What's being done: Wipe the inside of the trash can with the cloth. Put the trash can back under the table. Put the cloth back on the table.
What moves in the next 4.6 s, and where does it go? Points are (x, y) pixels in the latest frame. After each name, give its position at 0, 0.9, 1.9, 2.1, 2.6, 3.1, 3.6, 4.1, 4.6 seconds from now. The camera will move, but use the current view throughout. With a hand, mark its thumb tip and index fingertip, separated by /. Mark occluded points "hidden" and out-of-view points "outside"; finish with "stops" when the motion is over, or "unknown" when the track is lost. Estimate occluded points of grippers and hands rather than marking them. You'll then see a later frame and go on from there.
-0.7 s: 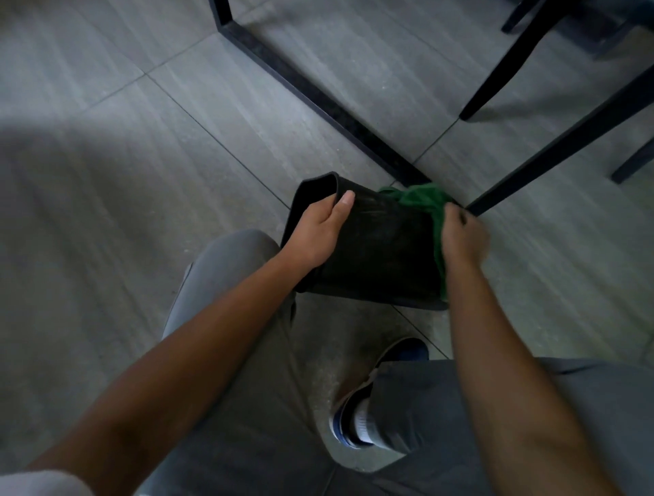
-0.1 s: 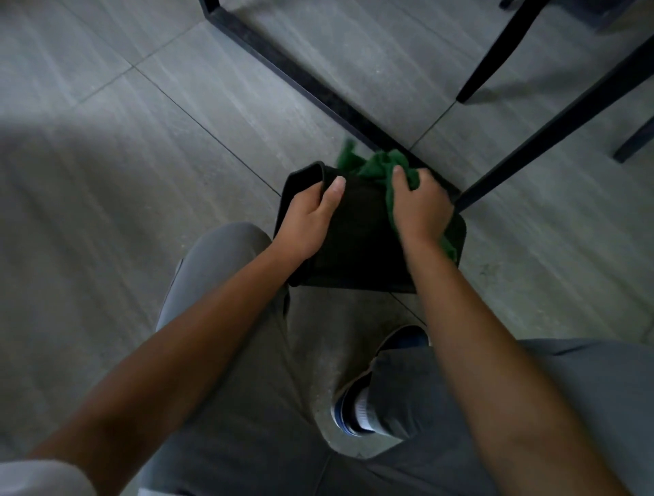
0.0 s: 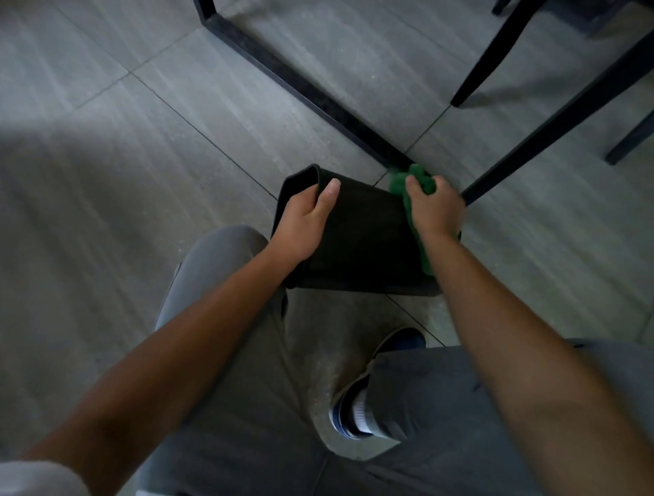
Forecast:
black trash can: (363, 233) (371, 228) (342, 172) (338, 169) (370, 178) (379, 184) (398, 160) stops
green cloth: (412, 199) (438, 212) (395, 213) (397, 212) (469, 218) (515, 192) hidden hidden hidden
left hand: (332, 182)/(342, 209) (343, 151)/(340, 187) (376, 100)/(383, 133) (288, 111)/(295, 121) (298, 152)/(296, 165) (320, 141)/(307, 150) unknown
right hand: (411, 177)/(425, 190) (444, 158)/(445, 179) (364, 143)/(401, 118) (371, 143)/(409, 117) (462, 163)/(458, 168) (497, 130)/(508, 135) unknown

